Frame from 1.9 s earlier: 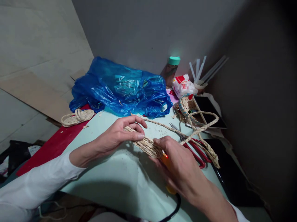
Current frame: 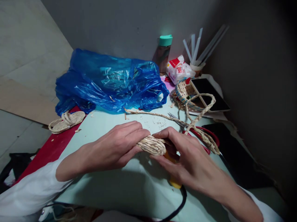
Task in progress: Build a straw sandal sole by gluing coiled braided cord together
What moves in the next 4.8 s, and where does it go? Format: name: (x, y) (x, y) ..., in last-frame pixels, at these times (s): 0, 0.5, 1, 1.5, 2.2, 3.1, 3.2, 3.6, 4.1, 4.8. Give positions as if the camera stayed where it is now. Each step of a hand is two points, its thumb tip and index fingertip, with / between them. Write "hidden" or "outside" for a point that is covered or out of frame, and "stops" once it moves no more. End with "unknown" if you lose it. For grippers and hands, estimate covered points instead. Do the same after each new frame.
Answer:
coiled braided straw sole with trailing cord: (149, 145) (149, 142) (150, 128) (150, 135) (155, 138) (151, 131) (150, 132) (154, 130) (155, 125) (156, 133)
left hand: (143, 145)/(148, 143) (147, 149)/(155, 133) (131, 130)/(141, 104) (135, 131)/(145, 127) (142, 136)/(148, 136) (155, 140)/(151, 150) (155, 144)/(150, 156) (159, 139)/(162, 152) (156, 129)/(159, 128) (157, 135)/(157, 143)
right hand: (156, 155)/(156, 145) (156, 152)/(158, 143) (161, 141)/(165, 133) (159, 146)/(161, 137) (158, 141)/(161, 140) (157, 133)/(160, 149) (154, 137)/(160, 151) (155, 130)/(168, 142) (162, 127)/(170, 143) (161, 135)/(156, 108)

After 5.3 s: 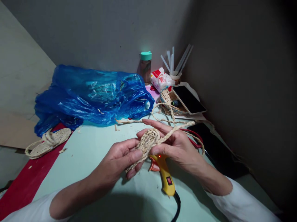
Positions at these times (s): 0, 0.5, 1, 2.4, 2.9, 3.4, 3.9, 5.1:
coiled braided straw sole with trailing cord: (145, 146) (145, 140) (148, 143) (109, 153) (109, 157) (116, 151) (111, 141) (137, 163)
left hand: (147, 149)/(148, 158) (151, 156)/(150, 145) (150, 159)/(147, 144) (110, 174)/(96, 188) (98, 162)/(94, 167) (118, 150)/(113, 152) (106, 139)/(110, 136) (135, 185)/(137, 156)
right hand: (149, 151)/(142, 120) (150, 159)/(151, 107) (144, 159)/(148, 109) (103, 152)/(111, 135) (128, 140)/(132, 140) (121, 120)/(126, 125) unknown

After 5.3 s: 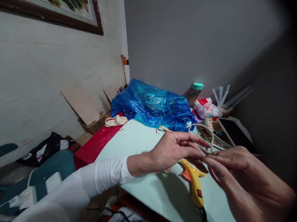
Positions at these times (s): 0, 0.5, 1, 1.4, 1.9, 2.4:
left hand: (215, 154)/(211, 149) (187, 155)/(184, 158) (106, 116)/(102, 114) (92, 97)/(92, 108) (121, 92)/(120, 85) (163, 119)/(154, 130)
right hand: (207, 160)/(209, 167) (187, 140)/(197, 156) (127, 130)/(129, 124) (102, 165)/(103, 151) (96, 157)/(95, 149) (144, 188)/(145, 193)

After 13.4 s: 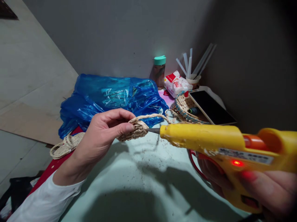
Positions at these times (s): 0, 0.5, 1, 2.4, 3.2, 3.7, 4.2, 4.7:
coiled braided straw sole with trailing cord: (134, 130) (121, 121) (116, 120) (144, 143) (144, 141) (146, 144) stops
yellow hot glue gun: hidden (196, 146) (160, 163) (159, 169) stops
left hand: (139, 124)/(137, 121) (131, 113)/(126, 110) (125, 109)/(120, 103) (147, 138)/(155, 132) (148, 135)/(157, 133) (154, 135)/(154, 136) (151, 135)/(151, 135) (153, 136)/(151, 136)

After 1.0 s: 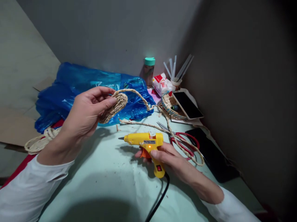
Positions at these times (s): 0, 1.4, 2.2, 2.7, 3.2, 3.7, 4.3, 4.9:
coiled braided straw sole with trailing cord: (113, 108) (138, 127) (137, 127) (137, 131) (137, 131) (136, 132) (126, 126) (115, 118)
yellow hot glue gun: (148, 146) (147, 152) stops
left hand: (122, 98)/(117, 93) (139, 123)/(147, 118) (140, 122)/(148, 120) (145, 123)/(144, 123) (143, 122)/(142, 123) (144, 123)/(142, 124) (136, 110)/(133, 112) (122, 104)/(120, 106)
right hand: (149, 149)/(139, 152) (161, 133)/(153, 125) (160, 135)/(149, 125) (152, 136)/(145, 130) (150, 142)/(142, 132) (148, 141)/(140, 130) (149, 125)/(146, 109) (172, 76)/(175, 74)

